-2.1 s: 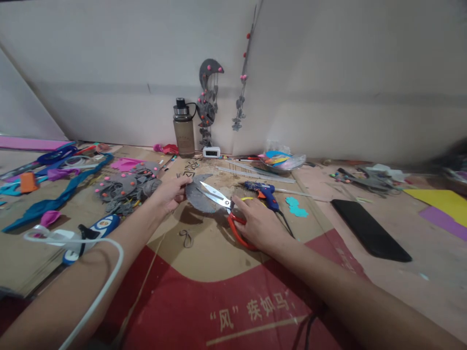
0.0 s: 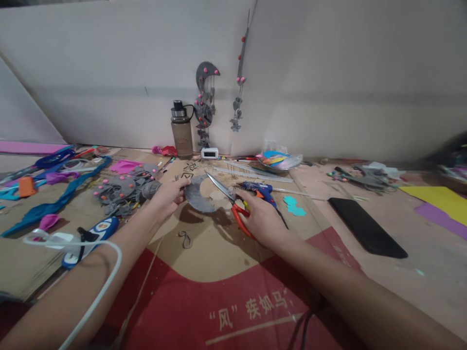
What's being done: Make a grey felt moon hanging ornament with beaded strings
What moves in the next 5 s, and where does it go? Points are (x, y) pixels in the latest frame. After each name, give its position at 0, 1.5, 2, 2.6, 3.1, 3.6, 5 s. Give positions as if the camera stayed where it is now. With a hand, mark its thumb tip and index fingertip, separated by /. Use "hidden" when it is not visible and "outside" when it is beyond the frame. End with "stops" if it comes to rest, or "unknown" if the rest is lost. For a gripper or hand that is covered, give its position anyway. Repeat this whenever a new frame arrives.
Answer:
grey felt crescent moon: (194, 196) (194, 199) (193, 199) (194, 199) (193, 198) (184, 185) (219, 208)
scissors with red and yellow handles: (233, 200) (230, 202) (231, 200) (229, 202) (232, 201) (229, 207) (192, 279)
left hand: (193, 181)/(184, 184) (194, 182)/(183, 186) (195, 183)/(184, 185) (194, 182)/(185, 185) (193, 182)/(185, 184) (180, 174)/(171, 176) (223, 190)/(219, 191)
right hand: (237, 210)/(234, 194) (237, 214)/(233, 197) (237, 210)/(235, 195) (236, 214)/(234, 197) (238, 211)/(235, 198) (235, 217)/(234, 206) (248, 194)/(244, 189)

